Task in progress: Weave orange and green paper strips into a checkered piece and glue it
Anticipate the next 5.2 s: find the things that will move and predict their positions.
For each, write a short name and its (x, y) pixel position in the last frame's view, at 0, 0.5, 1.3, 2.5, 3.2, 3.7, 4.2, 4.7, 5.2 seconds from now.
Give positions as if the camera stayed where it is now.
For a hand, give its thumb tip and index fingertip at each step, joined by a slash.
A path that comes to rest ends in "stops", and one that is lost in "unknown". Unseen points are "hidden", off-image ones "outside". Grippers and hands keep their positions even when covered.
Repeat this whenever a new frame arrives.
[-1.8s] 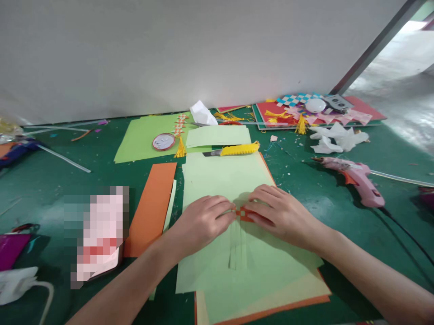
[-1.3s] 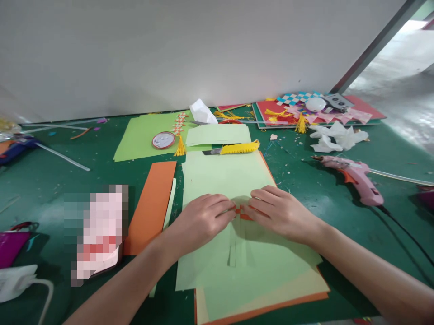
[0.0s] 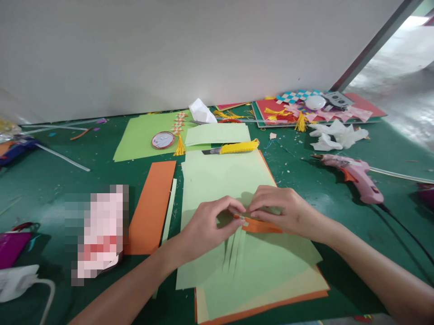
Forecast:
orange and green woven paper strips: (242, 219) (243, 222) (243, 222) (240, 214) (242, 209) (246, 212) (251, 221) (251, 222) (245, 217)
left hand: (245, 221)/(246, 216) (245, 221)/(245, 217) (248, 222)/(246, 215) (250, 222)/(249, 203) (247, 216)/(246, 214) (246, 217)/(250, 212) (238, 226)/(254, 208) (238, 225)/(256, 213) (251, 224)/(248, 193)
right hand: (252, 214)/(248, 217) (254, 220)/(245, 221) (254, 219)/(246, 222) (246, 216)/(256, 227) (246, 220)/(264, 231) (250, 214)/(258, 224) (256, 225)/(273, 229) (256, 226)/(270, 231) (250, 220)/(263, 228)

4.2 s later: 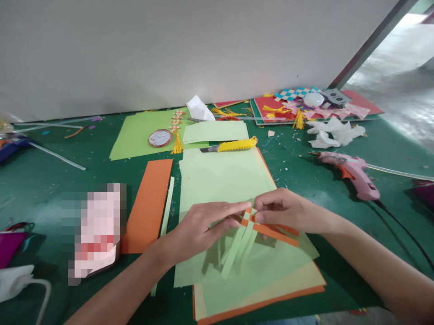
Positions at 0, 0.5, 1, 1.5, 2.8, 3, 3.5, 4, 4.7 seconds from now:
orange and green woven paper strips: (248, 218) (248, 219) (243, 215) (242, 212) (243, 208) (245, 207) (242, 201) (243, 213) (245, 211)
left hand: (235, 223)/(251, 205) (235, 223)/(253, 210) (248, 222)/(246, 191) (247, 220)/(249, 194) (242, 213)/(246, 231) (232, 202)/(243, 222) (213, 188)/(219, 191) (237, 222)/(244, 217) (237, 221)/(245, 217)
right hand: (253, 223)/(270, 226) (254, 224)/(267, 228) (247, 217)/(261, 225) (247, 223)/(252, 229) (244, 212)/(253, 221) (247, 209)/(255, 220) (252, 207)/(254, 209) (255, 221)/(248, 207) (257, 216)/(248, 211)

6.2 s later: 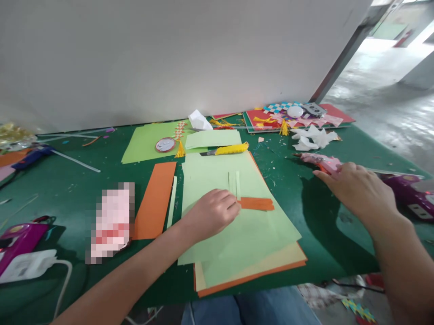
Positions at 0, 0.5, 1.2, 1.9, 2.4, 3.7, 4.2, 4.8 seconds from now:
pink hot glue gun: (328, 166) (327, 165) (319, 162) (319, 162) (319, 162) (305, 166) (291, 171) (273, 177)
left hand: (234, 208)/(235, 209) (238, 198)/(235, 205) (240, 201)/(236, 204) (244, 204)/(244, 194) (243, 199)/(241, 196) (238, 198)/(235, 201) stops
right hand: (318, 172)/(343, 174) (319, 172)/(340, 177) (279, 194)/(283, 198) (256, 202)/(245, 203) (254, 208)/(239, 198) (305, 176)/(318, 167) (290, 182)/(301, 172) (281, 193)/(285, 178)

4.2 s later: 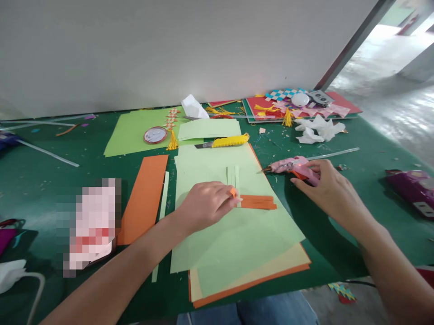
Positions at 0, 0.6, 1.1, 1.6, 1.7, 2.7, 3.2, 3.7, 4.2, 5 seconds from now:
pink hot glue gun: (298, 169) (282, 177) (274, 180) (275, 179) (275, 179) (276, 177) (279, 178) (323, 161) (327, 166) (316, 175)
right hand: (294, 180)/(306, 168) (285, 193)/(290, 176) (280, 193)/(280, 178) (282, 193)/(280, 178) (282, 193)/(280, 177) (283, 196)/(279, 180) (286, 196)/(280, 181) (315, 181)/(334, 161) (317, 183)/(336, 167) (270, 219)/(264, 206)

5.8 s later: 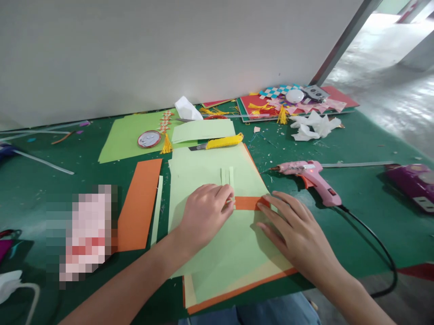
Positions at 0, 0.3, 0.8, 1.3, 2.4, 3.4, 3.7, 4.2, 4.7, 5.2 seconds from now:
orange and green woven paper strips: (234, 202) (231, 203) (232, 202) (225, 205) (224, 211) (222, 212) stops
pink hot glue gun: (311, 174) (311, 174) (311, 174) (311, 174) (311, 174) (311, 174) (311, 174) (308, 173) (262, 186) (260, 186)
left hand: (229, 200)/(229, 203) (230, 198)/(230, 196) (224, 209)/(233, 206) (214, 209)/(226, 208) (223, 217)/(223, 213) stops
right hand: (263, 222)/(259, 206) (263, 223)/(259, 206) (263, 223)/(259, 207) (270, 231)/(259, 221) (255, 204)/(257, 204) (240, 217)/(224, 213) (289, 183)/(296, 176) (303, 184)/(317, 183) (269, 200)/(275, 191) (265, 200)/(271, 195)

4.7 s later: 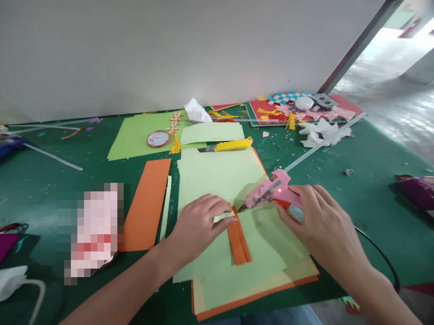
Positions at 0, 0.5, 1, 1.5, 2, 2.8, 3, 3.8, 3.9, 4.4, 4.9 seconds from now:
pink hot glue gun: (275, 190) (272, 191) (272, 190) (273, 189) (274, 190) (343, 184) (345, 185) (332, 186) stops
left hand: (236, 219)/(232, 213) (236, 219)/(233, 214) (235, 219)/(233, 214) (234, 219)/(232, 213) (236, 222)/(233, 212) (231, 213)/(231, 213) stops
right hand: (282, 205)/(288, 196) (278, 204)/(284, 200) (278, 205)/(283, 198) (280, 205)/(287, 197) (281, 206)/(289, 196) (334, 202)/(358, 193) (334, 203)/(360, 194) (322, 199)/(338, 184) (302, 211)/(302, 195) (269, 222)/(260, 207) (269, 222)/(262, 208)

